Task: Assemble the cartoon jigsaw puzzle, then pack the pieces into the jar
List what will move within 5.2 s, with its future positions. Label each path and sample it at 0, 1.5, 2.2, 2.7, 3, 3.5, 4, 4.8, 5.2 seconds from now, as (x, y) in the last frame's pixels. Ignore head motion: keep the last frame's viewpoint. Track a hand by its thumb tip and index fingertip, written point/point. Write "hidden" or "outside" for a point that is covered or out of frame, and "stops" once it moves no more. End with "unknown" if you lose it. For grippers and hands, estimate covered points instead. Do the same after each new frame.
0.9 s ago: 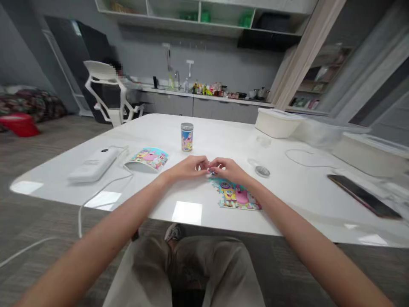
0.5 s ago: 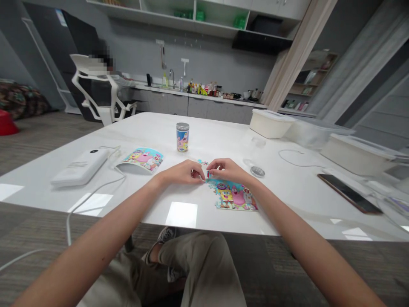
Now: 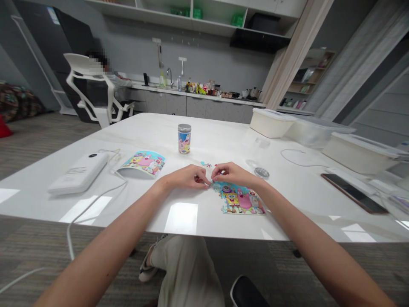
left hand: (208, 189)/(211, 188) (209, 188)/(210, 185) (189, 166)/(190, 167) (195, 171)/(196, 170) (198, 173)/(202, 172) (201, 174)/(199, 172) (194, 169)/(196, 170) (193, 171)/(193, 170) (193, 166)/(193, 170)
right hand: (214, 180)/(212, 181) (212, 180)/(210, 181) (222, 169)/(217, 167) (224, 172)/(217, 169) (222, 171)/(216, 168) (220, 172)/(215, 167) (220, 172)/(215, 170) (220, 170)/(218, 170) (223, 168)/(218, 167)

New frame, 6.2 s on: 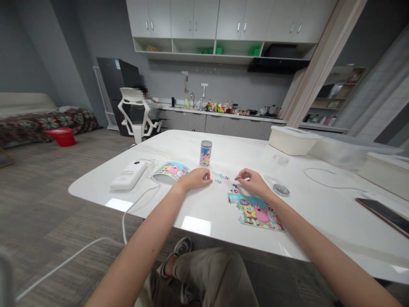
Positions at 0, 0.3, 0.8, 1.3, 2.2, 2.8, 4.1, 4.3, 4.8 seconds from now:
right hand: (238, 179)/(238, 178) (237, 178)/(236, 176) (236, 179)/(237, 180) (239, 180)/(238, 180) (237, 186)/(232, 184) (233, 188)/(233, 189) (236, 185)/(235, 181) stops

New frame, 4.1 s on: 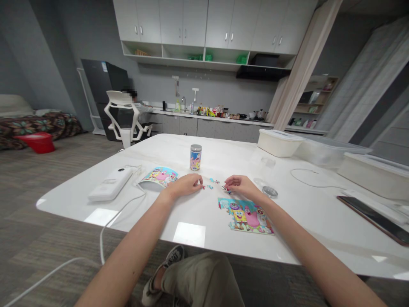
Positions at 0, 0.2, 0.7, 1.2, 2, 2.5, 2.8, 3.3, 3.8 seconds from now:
curled cartoon reference picture: (158, 177) (158, 177) (158, 177) (158, 177) (158, 177) (157, 179) (156, 182) (164, 182) (169, 181)
left hand: (202, 186)/(202, 186) (201, 186)/(202, 186) (202, 187)/(203, 188) (204, 187)/(205, 188) (202, 186)/(202, 187) (191, 178)/(181, 170) (190, 179)/(176, 175) (196, 177)/(185, 180) (197, 179)/(191, 180)

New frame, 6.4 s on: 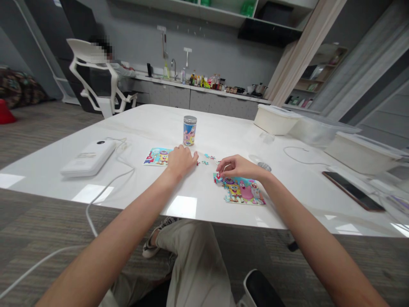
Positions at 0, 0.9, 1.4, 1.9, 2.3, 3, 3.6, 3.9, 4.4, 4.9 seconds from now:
pink and red puzzle piece: (218, 175) (220, 162) (222, 161) stops
right hand: (219, 177)/(217, 173) (230, 160)/(225, 159) (225, 162)/(223, 162) (225, 163)/(221, 161) (225, 163)/(224, 162) (236, 160)/(231, 159) (230, 164)/(230, 161) stops

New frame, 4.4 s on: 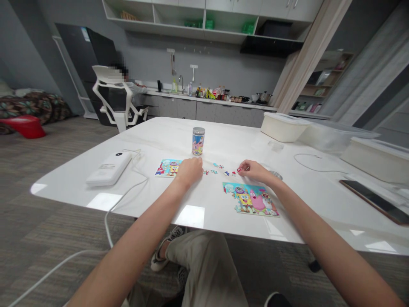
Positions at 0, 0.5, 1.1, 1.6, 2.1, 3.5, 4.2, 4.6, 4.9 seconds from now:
dark multicolored puzzle piece: (207, 172) (207, 172) (207, 172) (211, 171) (223, 177) (225, 185) (226, 192) stops
left hand: (199, 166)/(198, 166) (200, 167)/(198, 166) (205, 168)/(205, 169) (209, 169)/(210, 172) (222, 178)/(219, 178) (225, 188)/(225, 186) (226, 203)/(229, 203) (226, 207)/(230, 202) (226, 207)/(229, 204)
right hand: (240, 174)/(240, 170) (240, 173)/(240, 171) (240, 174)/(239, 174) (239, 168)/(237, 167) (225, 181)/(223, 179) (227, 185)/(223, 178) (230, 188)/(228, 188) stops

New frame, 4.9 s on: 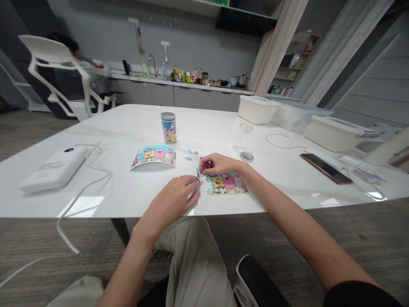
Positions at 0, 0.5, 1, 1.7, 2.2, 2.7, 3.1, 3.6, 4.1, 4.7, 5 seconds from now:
left hand: (198, 193)/(202, 189) (199, 192)/(200, 192) (199, 193)/(204, 187) (199, 193)/(203, 184) (189, 182)/(174, 195) (180, 177)/(147, 188) (179, 185)/(183, 193) (181, 187)/(186, 191) stops
right hand: (203, 174)/(201, 174) (203, 174)/(201, 174) (203, 174)/(201, 174) (203, 173)/(201, 174) (202, 170)/(200, 170) (213, 147)/(209, 150) (214, 152)/(210, 153) (202, 157)/(194, 153) (213, 155)/(208, 154) (198, 159)/(192, 158) (197, 159)/(193, 152)

